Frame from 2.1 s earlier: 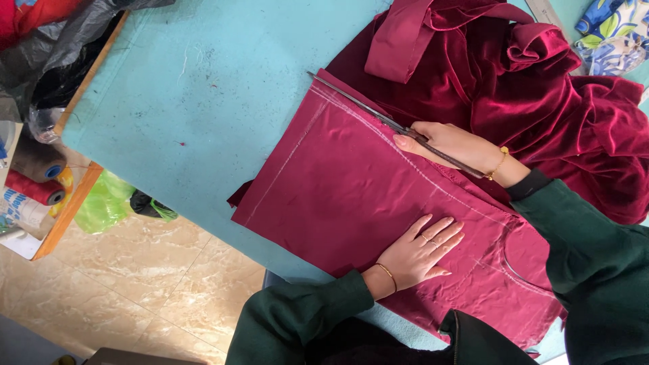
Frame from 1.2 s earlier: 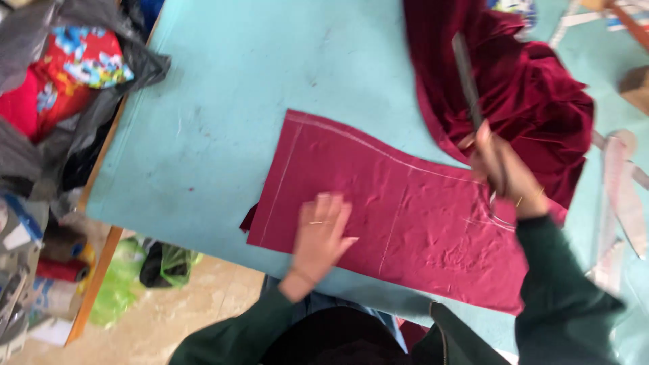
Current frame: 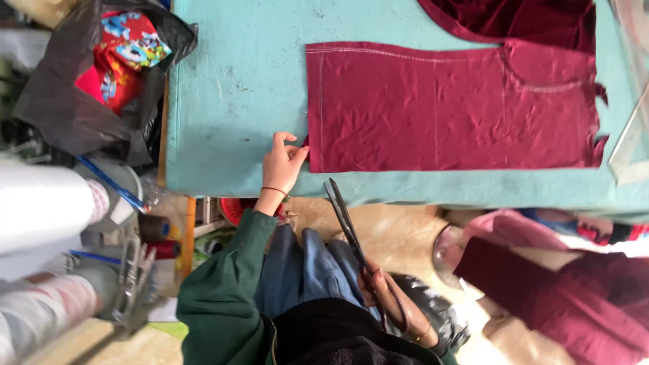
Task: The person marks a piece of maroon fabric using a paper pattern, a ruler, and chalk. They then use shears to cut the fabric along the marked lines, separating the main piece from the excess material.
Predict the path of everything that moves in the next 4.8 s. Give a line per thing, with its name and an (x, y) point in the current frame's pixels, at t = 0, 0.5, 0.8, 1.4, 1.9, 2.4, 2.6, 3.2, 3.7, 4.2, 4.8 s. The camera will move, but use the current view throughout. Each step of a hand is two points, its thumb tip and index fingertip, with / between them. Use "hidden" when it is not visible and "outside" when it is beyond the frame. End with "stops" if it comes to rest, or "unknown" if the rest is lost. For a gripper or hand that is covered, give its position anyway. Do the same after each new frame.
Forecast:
large tailor's shears: (362, 259) (318, 222) (315, 216) (312, 212) (313, 190) (312, 189) (311, 175) (312, 155) (310, 132) (311, 120) (308, 107)
thin maroon fabric strip: hidden hidden hidden (306, 147) (306, 145) (305, 139) (305, 138) (307, 134) (307, 128) (305, 117) (305, 112)
left hand: (306, 149)/(293, 142) (306, 152)/(297, 141) (304, 152)/(295, 141) (308, 153)/(302, 151) (308, 154)/(304, 155) (303, 153)/(299, 154) (301, 154)/(298, 156) (300, 155)/(296, 157) (299, 155)/(296, 156) (299, 158)/(295, 159) (298, 161)/(295, 161)
right hand: (374, 272)/(349, 269) (325, 227)/(314, 213) (320, 223)/(312, 212) (317, 213)/(301, 228) (317, 189)/(299, 202) (316, 194)/(301, 208) (314, 172)/(298, 196) (314, 150)/(300, 172) (311, 125)/(299, 151) (308, 114)/(300, 140) (305, 99)/(298, 128)

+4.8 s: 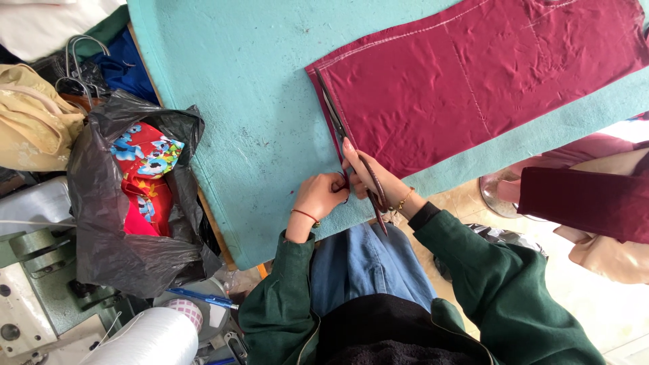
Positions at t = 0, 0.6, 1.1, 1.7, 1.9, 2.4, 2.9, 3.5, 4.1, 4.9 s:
large tailor's shears: (346, 144) (340, 137) (343, 146) (480, 244) (507, 239) (511, 239) (535, 253) (542, 202) (570, 136) (601, 117)
chalk-marked maroon fabric panel: (473, 81) (473, 81) (473, 81) (473, 81) (473, 81) (473, 81) (473, 81) (473, 81) (505, 63) (512, 60)
thin maroon fabric strip: (335, 142) (332, 140) (331, 140) (328, 148) (317, 157) (321, 245) hidden hidden hidden hidden
left hand: (351, 194)/(345, 193) (350, 195)/(343, 193) (348, 193)/(344, 191) (287, 162)/(291, 167) (287, 183)/(296, 188) (295, 284)/(302, 294) (283, 254)/(280, 249) (381, 181)/(368, 191) (480, 148)/(480, 128) (465, 119)/(462, 99)
right hand: (342, 140)/(341, 167) (338, 131)/(336, 161) (344, 143)/(342, 169) (486, 257)/(466, 264) (516, 248)/(490, 256) (521, 248)/(499, 254) (544, 262)/(521, 265) (550, 216)/(522, 215) (583, 150)/(537, 157) (603, 128)/(567, 133)

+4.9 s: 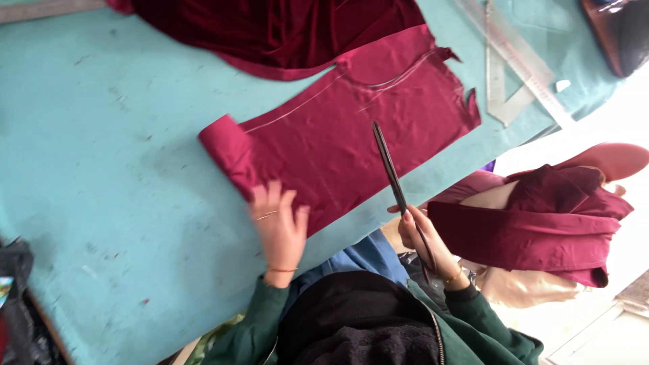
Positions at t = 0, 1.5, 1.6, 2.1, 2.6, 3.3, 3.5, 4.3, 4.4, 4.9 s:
large tailor's shears: (402, 203) (493, 39) stops
chalk-marked maroon fabric panel: (340, 147) (336, 167) (331, 168) (322, 171) (247, 214) (257, 204) stops
small curved maroon fabric scrap: hidden (469, 111) (469, 111) (469, 111) (469, 111) (472, 111) (467, 115) (390, 133) (359, 139) (337, 139)
left hand: (303, 207)/(292, 192) (311, 198)/(299, 188) (271, 201)/(255, 195) (280, 194)/(263, 193) (209, 258)/(199, 263) (268, 207)/(241, 206) (288, 199)/(268, 194) (316, 198)/(308, 193) (324, 196)/(316, 189) (330, 198)/(323, 192)
right hand: (405, 212)/(386, 214) (490, 69)/(504, 42) (489, 72)/(504, 43) (444, 108)/(457, 86) (505, 61)/(521, 52) (472, 104)/(480, 103) (466, 105)/(470, 106) (380, 139)/(374, 110) (352, 144)/(342, 112) (341, 136)/(330, 117)

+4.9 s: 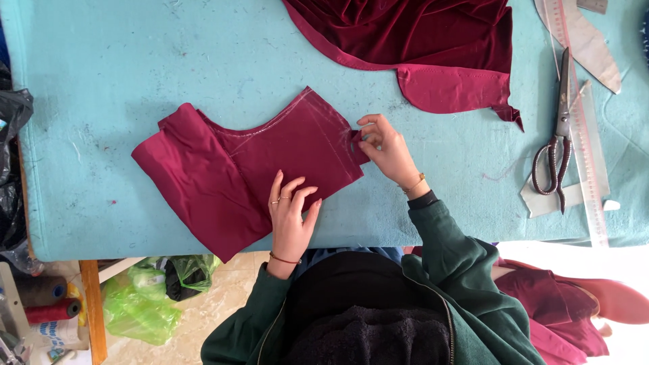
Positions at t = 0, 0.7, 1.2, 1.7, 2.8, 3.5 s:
chalk-marked maroon fabric panel: (250, 170) (250, 170) (252, 175) (217, 149) (75, 9) (75, 9)
large maroon velvet fabric: (416, 35) (416, 35) (416, 35) (416, 35) outside (382, 5)
small curved maroon fabric scrap: (358, 146) (540, 114) stops
rounded maroon offcut with long tail: (451, 89) (451, 89) (451, 89) (451, 89) (427, 90) (169, 191)
left hand: (319, 200)/(315, 191) (189, 198)/(169, 194) (205, 182)/(193, 175) (173, 135)/(168, 134) (359, 82)/(355, 75) (73, 206)/(68, 208)
right hand: (362, 146)/(360, 123) (556, 113)/(573, 104) (485, 156)/(500, 143) (478, 156)/(485, 149) (421, 90)/(439, 56) (521, 157)/(545, 144)

